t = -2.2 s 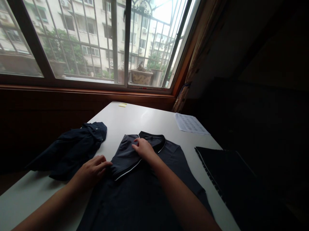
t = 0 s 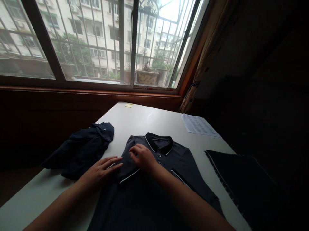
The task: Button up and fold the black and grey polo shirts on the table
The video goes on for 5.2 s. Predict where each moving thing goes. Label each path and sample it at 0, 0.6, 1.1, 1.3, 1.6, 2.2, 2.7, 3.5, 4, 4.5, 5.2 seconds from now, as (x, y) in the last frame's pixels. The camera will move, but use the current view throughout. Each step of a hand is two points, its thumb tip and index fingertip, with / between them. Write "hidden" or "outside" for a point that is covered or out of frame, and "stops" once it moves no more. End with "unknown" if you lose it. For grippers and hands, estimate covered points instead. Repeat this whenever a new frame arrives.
left hand: (110, 170)/(123, 165) (111, 172)/(122, 167) (112, 172)/(122, 167) (111, 173)/(123, 167) (114, 178)/(126, 168) (116, 184)/(126, 177) (117, 181)/(125, 178) (149, 153)/(150, 145) (150, 146)/(149, 139) (147, 144)/(148, 138) (147, 139)/(148, 132)
right hand: (131, 154)/(129, 153) (134, 149)/(137, 145) (138, 151)/(140, 152) (141, 152)/(142, 151) (131, 151)/(130, 146) (125, 145)/(129, 136) (128, 142)/(131, 133) (173, 151)/(174, 144) (174, 151)/(175, 145) (175, 148)/(176, 143) (172, 142)/(174, 137)

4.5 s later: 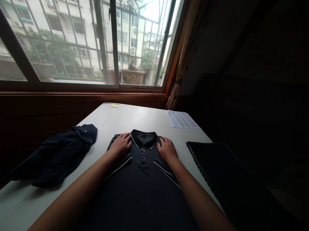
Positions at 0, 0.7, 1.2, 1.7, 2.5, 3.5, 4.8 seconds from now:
grey polo shirt with black collar and white trim: (141, 188) (141, 181) (142, 181) (142, 181) (140, 182) (141, 181) (140, 171)
left hand: (132, 142)/(132, 136) (132, 137)/(133, 131) (129, 135)/(133, 130) (149, 182)/(156, 164) unknown
right hand: (159, 143)/(160, 138) (157, 138)/(158, 132) (156, 138)/(158, 133) (155, 138)/(158, 132) (155, 138)/(158, 132) (159, 137)/(159, 134) (157, 130)/(158, 127)

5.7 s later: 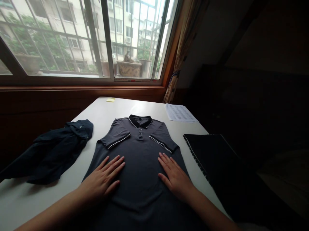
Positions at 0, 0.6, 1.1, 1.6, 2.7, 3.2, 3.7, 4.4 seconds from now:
grey polo shirt with black collar and white trim: (139, 169) (138, 172) (137, 172) (138, 171) (138, 164) (138, 162) (138, 161) (138, 163)
left hand: (119, 182)/(127, 165) (87, 187)/(98, 172) (103, 175)/(111, 163) (121, 138)/(122, 135) (125, 123)/(123, 118) (126, 119)/(124, 115) (126, 118)/(125, 115) (104, 159)/(110, 147)
right hand: (160, 175)/(157, 158) (172, 187)/(169, 169) (168, 173)/(166, 160) (163, 139)/(162, 135) (157, 124)/(158, 122) (157, 121)/(158, 120) (157, 122)/(159, 119) (177, 147)/(178, 141)

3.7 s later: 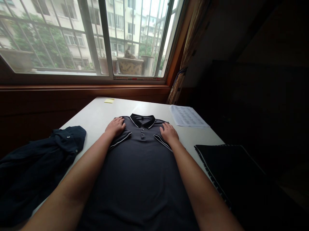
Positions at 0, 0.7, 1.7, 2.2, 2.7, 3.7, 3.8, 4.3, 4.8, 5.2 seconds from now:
grey polo shirt with black collar and white trim: (139, 175) (139, 184) (137, 196) (137, 205) (137, 218) (139, 229) outside (137, 219) (138, 198) (138, 199)
left hand: (125, 124)/(124, 119) (95, 182)/(104, 164) unknown
right hand: (161, 128)/(163, 124) (188, 163)/(188, 153) outside unknown

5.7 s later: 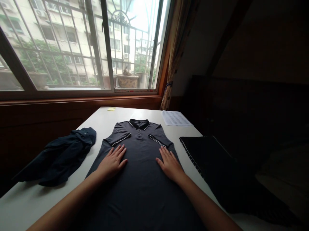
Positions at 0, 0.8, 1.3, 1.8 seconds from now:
left hand: (128, 160)/(127, 148) (115, 174)/(118, 159) unknown
right hand: (157, 159)/(160, 149) (168, 168)/(171, 156) (172, 173)/(173, 160) (175, 179)/(176, 165)

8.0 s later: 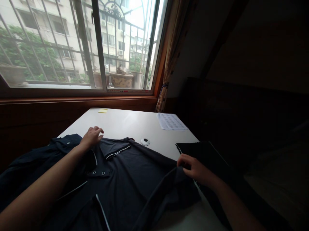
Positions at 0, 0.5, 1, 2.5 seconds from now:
grey polo shirt with black collar and white trim: (133, 181) (135, 186) (136, 188) (142, 179)
left hand: (103, 135)/(104, 134) (117, 164)/(122, 158) (117, 166)/(123, 158) (120, 140)/(120, 139)
right hand: (182, 169)/(180, 169) (223, 222)/(224, 225) unknown

